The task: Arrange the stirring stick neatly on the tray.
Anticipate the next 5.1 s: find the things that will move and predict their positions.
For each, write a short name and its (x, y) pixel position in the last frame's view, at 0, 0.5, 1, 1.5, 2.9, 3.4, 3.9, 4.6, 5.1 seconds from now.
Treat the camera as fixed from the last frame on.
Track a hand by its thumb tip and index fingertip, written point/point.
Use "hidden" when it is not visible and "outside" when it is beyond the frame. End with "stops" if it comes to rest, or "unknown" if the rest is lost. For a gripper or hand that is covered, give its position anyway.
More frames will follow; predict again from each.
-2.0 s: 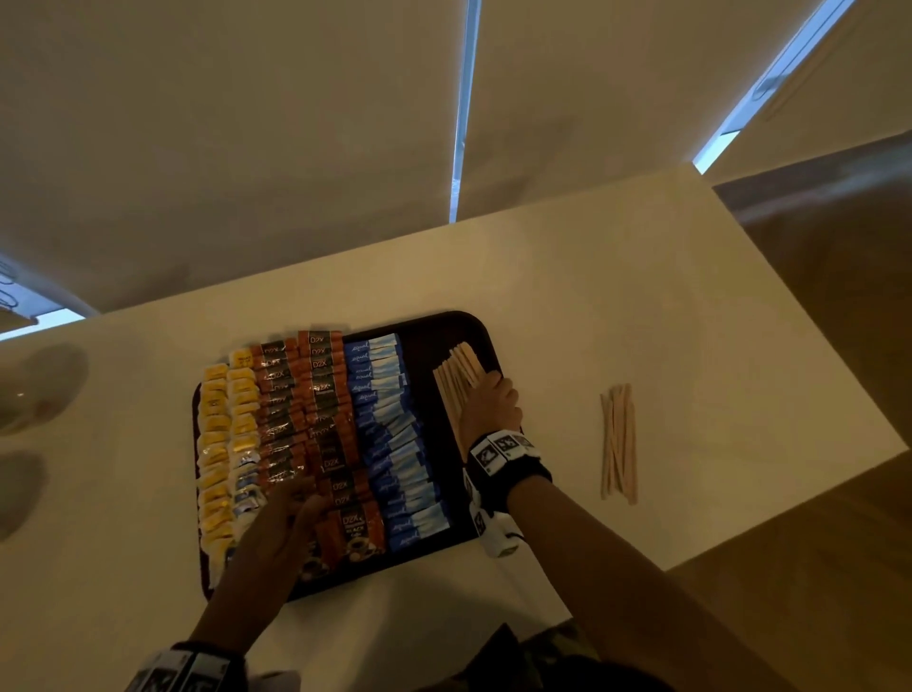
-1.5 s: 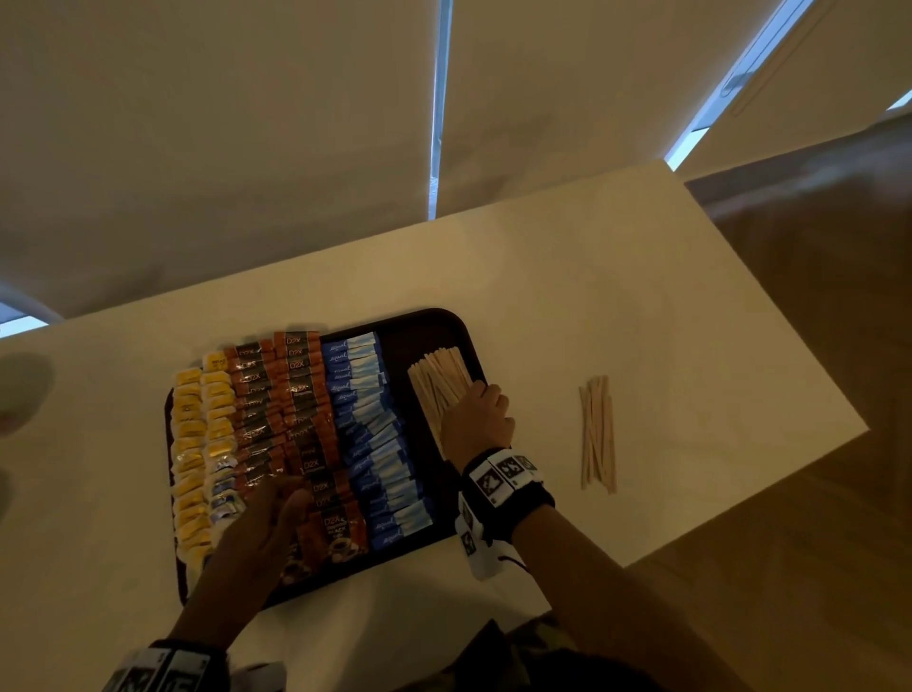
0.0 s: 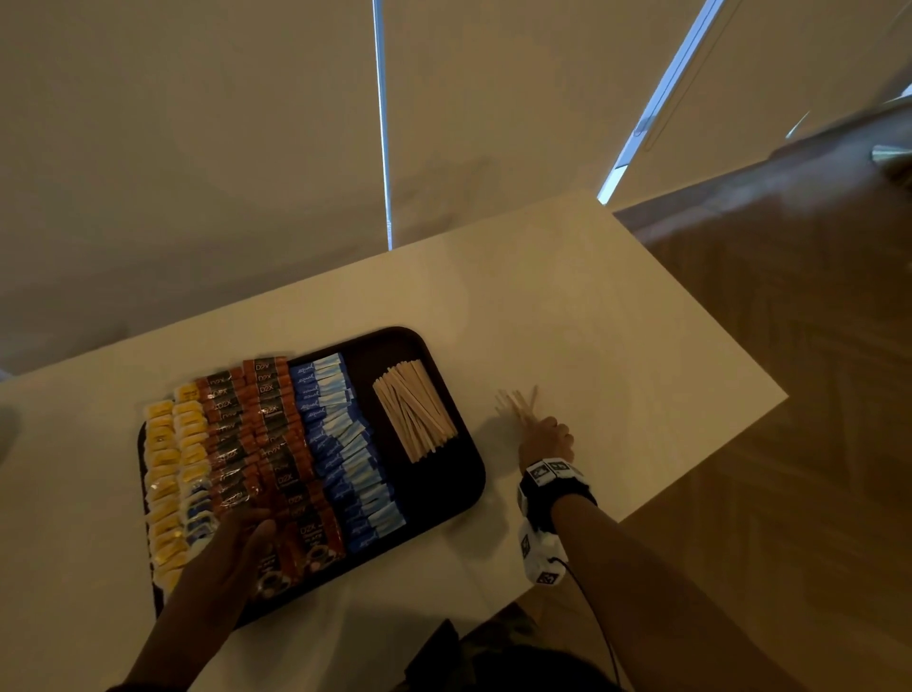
small bunch of wooden stirring sticks: (524, 412) (570, 398) (539, 423) (517, 420) (61, 554) (85, 518) (84, 481) (73, 563) (130, 556)
right hand: (536, 432)/(546, 432) (568, 413)/(570, 414) (535, 432)/(550, 437) (516, 443)/(534, 442) (21, 504)/(39, 564) (74, 422)/(56, 478) (92, 431)/(67, 449) (154, 454)/(198, 513) (147, 506)/(200, 528)

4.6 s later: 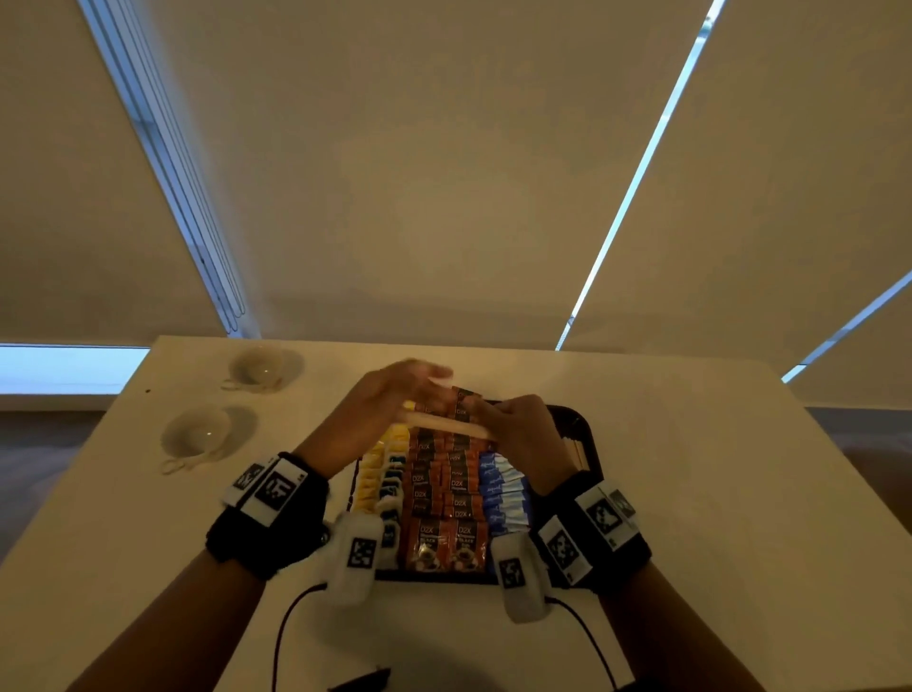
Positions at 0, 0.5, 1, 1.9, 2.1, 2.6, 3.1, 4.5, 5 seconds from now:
small bunch of wooden stirring sticks: (446, 425) (449, 445) (511, 470) (574, 458) (573, 460) hidden hidden hidden hidden
black tray with sachets: (477, 488) (477, 488) (477, 488) (477, 488) (477, 488) (477, 488) (479, 493) (489, 435) (489, 435)
left hand: (437, 368)/(455, 377) (441, 402)/(419, 450) (476, 446)/(471, 466) (425, 464)/(426, 477) (422, 464)/(425, 478) (388, 481)/(385, 493) (348, 547)/(340, 546) unknown
right hand: (468, 397)/(490, 440) (458, 424)/(467, 458) (528, 493)/(520, 496) (545, 487)/(574, 471) (561, 485)/(581, 470) (572, 488)/(591, 477) (625, 580)/(622, 577) unknown

